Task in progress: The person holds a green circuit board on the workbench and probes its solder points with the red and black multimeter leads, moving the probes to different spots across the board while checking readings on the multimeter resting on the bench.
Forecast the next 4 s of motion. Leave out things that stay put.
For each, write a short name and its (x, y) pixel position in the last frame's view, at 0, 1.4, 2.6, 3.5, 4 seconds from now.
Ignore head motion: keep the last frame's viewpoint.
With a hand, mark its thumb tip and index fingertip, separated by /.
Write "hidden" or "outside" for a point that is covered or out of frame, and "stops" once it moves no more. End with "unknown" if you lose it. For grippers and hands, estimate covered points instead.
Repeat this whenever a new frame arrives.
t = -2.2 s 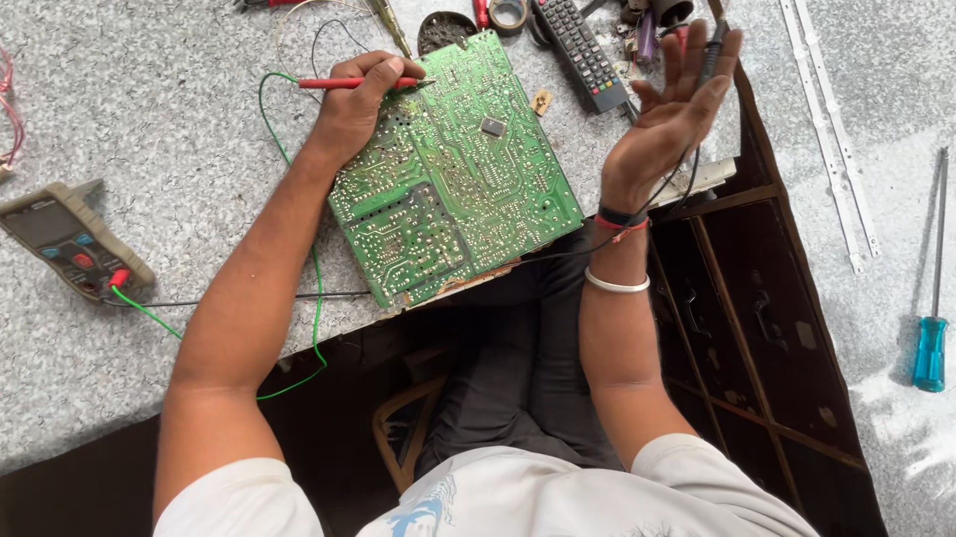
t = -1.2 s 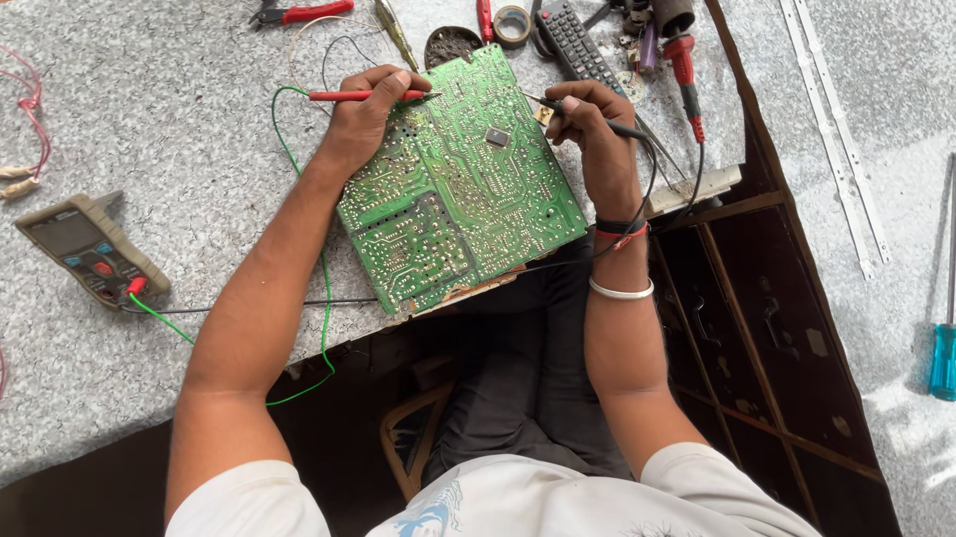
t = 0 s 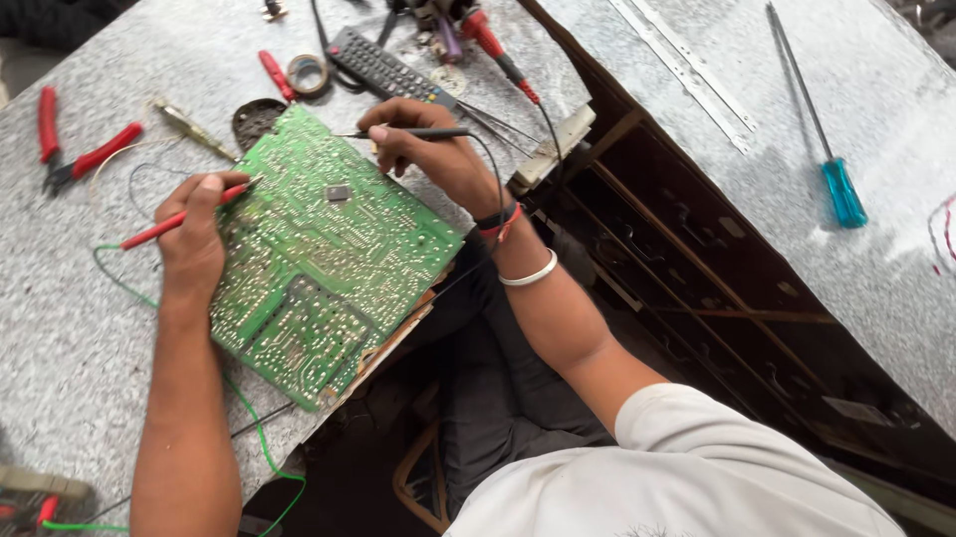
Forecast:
green circuit board: (329, 257) (341, 236) stops
red multimeter probe: (185, 215) (208, 198) stops
black multimeter probe: (409, 134) (425, 120) (426, 119) (422, 120) (428, 113)
left hand: (209, 178)/(242, 181) (224, 165)/(263, 169) stops
right hand: (376, 131)/(365, 131) (397, 114)/(385, 118) (396, 111)/(384, 113) (393, 113)/(381, 114) (398, 101)/(376, 100)

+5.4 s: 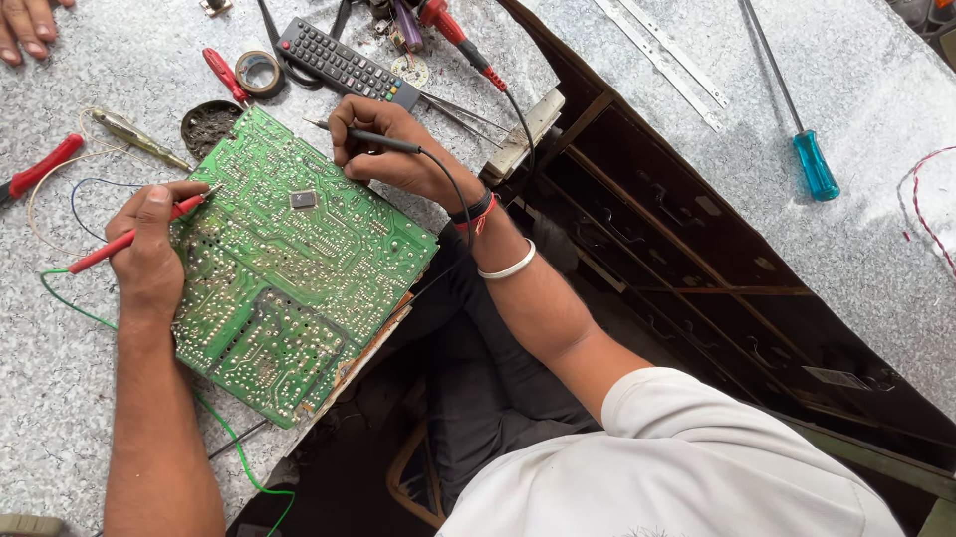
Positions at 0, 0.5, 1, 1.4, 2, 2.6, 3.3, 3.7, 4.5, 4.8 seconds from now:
green circuit board: (296, 264) (297, 263) (299, 262) (299, 263) (299, 262) (300, 260) (302, 251) (308, 242) stops
red multimeter probe: (140, 233) (140, 232) (142, 231) (139, 230) (141, 230) (144, 229) (153, 220) (158, 213) stops
left hand: (156, 188)/(199, 190) (157, 187)/(200, 189) (158, 186)/(203, 188) (157, 186)/(200, 189) (158, 185)/(202, 189) (160, 186)/(202, 188) (164, 179)/(209, 182) (173, 174)/(218, 174) stops
right hand: (350, 169)/(342, 150) (351, 169)/(343, 149) (356, 170)/(343, 150) (354, 170)/(341, 149) (358, 170)/(345, 150) (354, 164)/(345, 142) (356, 160)/(345, 142) (342, 154)/(347, 129) stops

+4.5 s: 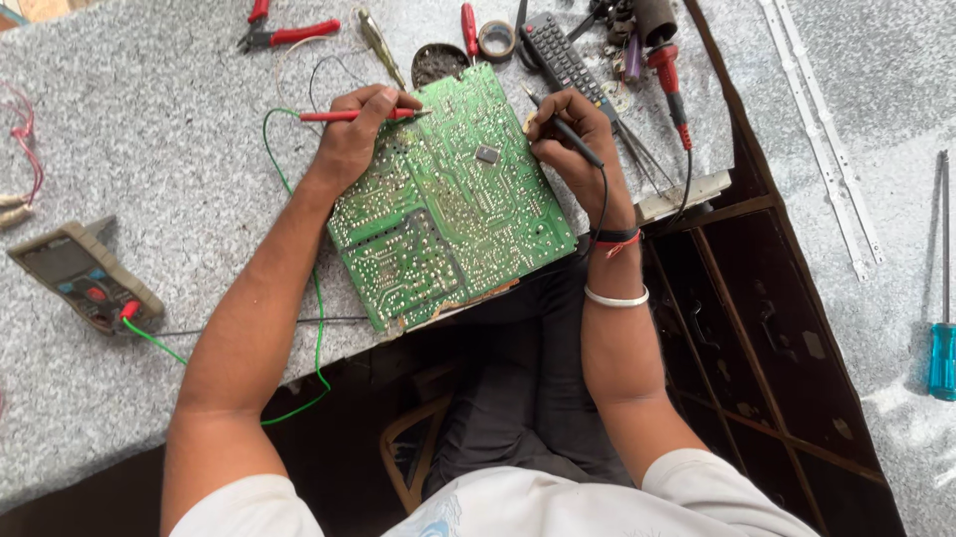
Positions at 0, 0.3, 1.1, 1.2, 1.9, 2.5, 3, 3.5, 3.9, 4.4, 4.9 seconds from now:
green circuit board: (450, 198) (450, 198) (446, 203) (444, 204) (441, 206) (429, 212) (419, 215) (424, 214) (415, 216) (421, 216) (394, 216)
red multimeter probe: (360, 115) (360, 115) (357, 118) (354, 120) (355, 118) (340, 121) (334, 123) (334, 123) (326, 124) (329, 123) (319, 123)
left hand: (391, 92)/(415, 109) (391, 92)/(416, 110) (385, 93)/(409, 112) (384, 95)/(406, 112) (386, 94)/(409, 112) (370, 95)/(392, 113) (366, 94)/(384, 109) (365, 98)/(385, 113) (359, 97)/(370, 119) (363, 100)/(367, 89) (346, 102)/(356, 106)

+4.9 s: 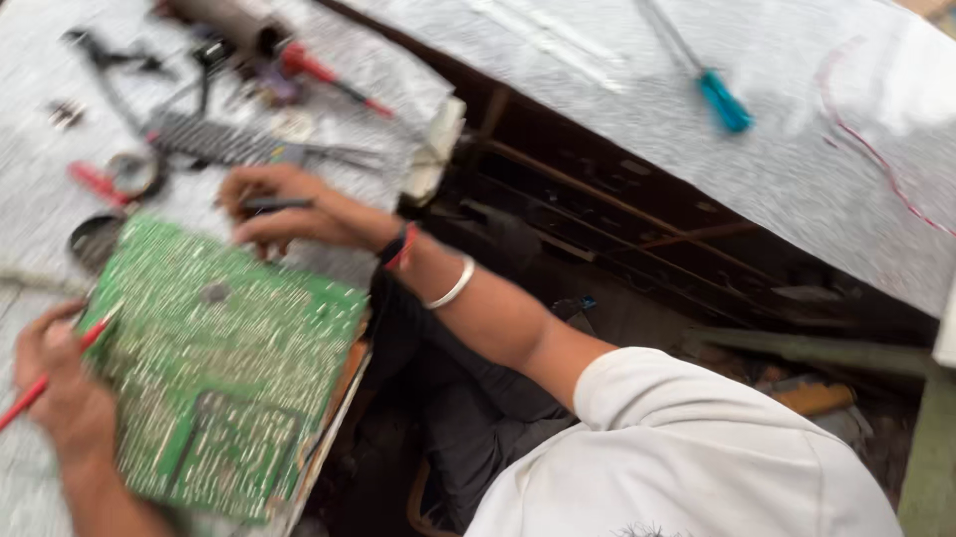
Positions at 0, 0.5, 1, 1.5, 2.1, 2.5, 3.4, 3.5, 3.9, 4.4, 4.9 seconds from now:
green circuit board: (224, 367) (248, 332) (247, 318) (249, 319) (250, 320) (251, 319) (261, 319) (263, 317) (266, 318) (266, 333) (260, 335)
red multimeter probe: (54, 373) (71, 351) (80, 339) (79, 339) (80, 340) (80, 335) (102, 312) (107, 309) (103, 319) (107, 331) (99, 340)
black multimeter probe: (269, 203) (285, 200) (269, 190) (280, 178) (270, 193) (268, 195) (276, 212) (278, 209) (290, 178) (286, 192) (288, 194)
left hand: (56, 334)/(81, 319) (76, 309)/(99, 290) (83, 299)/(107, 278) (83, 299)/(107, 278) (84, 299)/(104, 277) (84, 295)/(108, 275) (113, 273)/(134, 254) (118, 273)/(139, 254) (110, 279)/(132, 260) (118, 293)/(137, 274) (109, 299)/(131, 279)
right hand: (234, 235)/(236, 214) (249, 223)/(250, 206) (240, 222)/(244, 202) (273, 220)/(264, 178) (249, 231)/(246, 200) (247, 230)/(244, 201) (243, 242)/(247, 222) (243, 237)/(244, 218) (255, 198)/(253, 174) (252, 213)/(254, 192) (244, 216)/(253, 196)

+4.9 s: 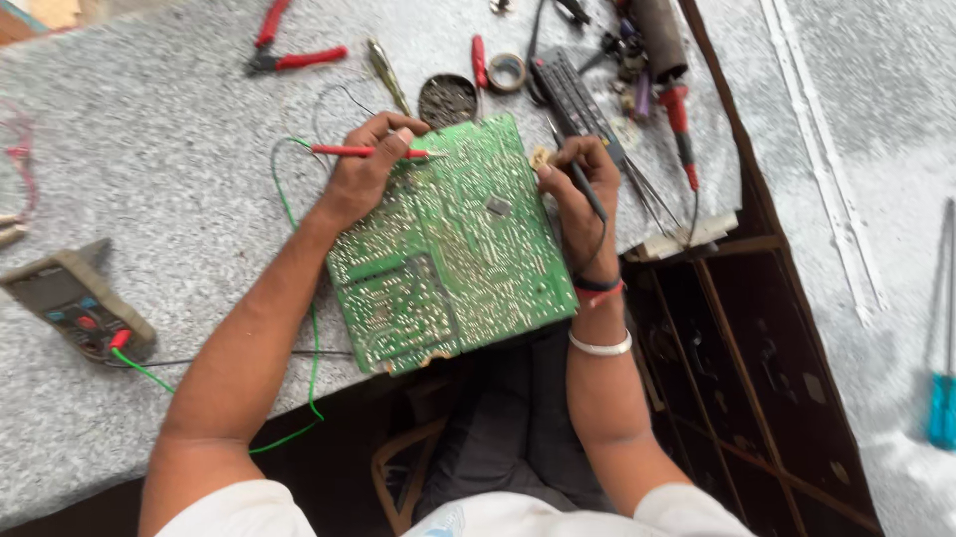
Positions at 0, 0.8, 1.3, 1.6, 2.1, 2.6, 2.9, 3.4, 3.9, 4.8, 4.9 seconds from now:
green circuit board: (450, 243) (454, 238) (434, 252) (431, 257) (432, 259) (450, 245) (458, 236) (449, 248) (440, 251) (449, 248) (449, 249)
red multimeter probe: (372, 152) (373, 144) (354, 153) (350, 155) (354, 155) (372, 142) (380, 140) (371, 148) (364, 150) (371, 149) (373, 148)
black multimeter probe: (583, 180) (582, 174) (564, 182) (564, 184) (560, 189) (582, 181) (586, 180) (585, 184) (570, 183) (575, 180) (576, 177)
left hand: (408, 136)/(422, 134) (406, 125)/(423, 125) (390, 134)/(408, 134) (389, 137)/(406, 135) (392, 135)/(408, 135) (408, 125)/(426, 129) (414, 124)/(431, 124) (406, 131)/(424, 132) (401, 134)/(416, 135) (407, 133)/(423, 133) (408, 130)/(424, 131)
right hand: (542, 167)/(560, 160) (545, 163)/(557, 159) (525, 178)/(538, 170) (527, 182)/(542, 174) (521, 187)/(537, 180) (544, 162)/(558, 160) (549, 152)/(564, 153) (550, 159)/(563, 162) (536, 164)/(551, 167) stops

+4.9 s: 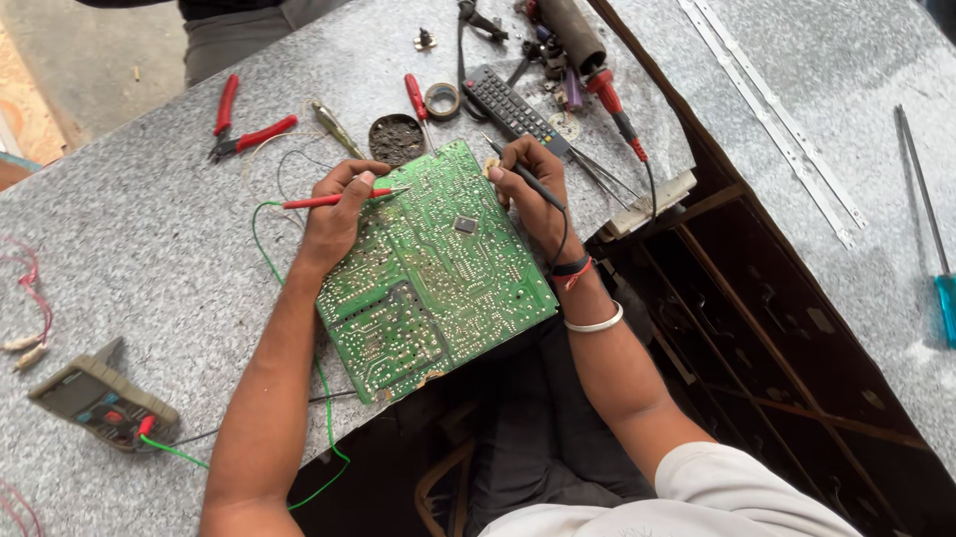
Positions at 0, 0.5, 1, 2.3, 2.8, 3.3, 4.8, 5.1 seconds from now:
green circuit board: (433, 273) (437, 266) (438, 263) (427, 251) (427, 272) (427, 289) (430, 269) (433, 269)
black multimeter probe: (530, 178) (537, 172) (539, 175) (548, 134) (540, 164) (531, 195) (565, 176) (565, 171)
right hand: (494, 170)/(508, 169) (503, 160)/(512, 164) (508, 158)/(517, 166) (575, 123)/(525, 117) (552, 177)/(532, 180) (544, 186)/(521, 194) (544, 181)/(526, 179) (542, 178)/(526, 177)

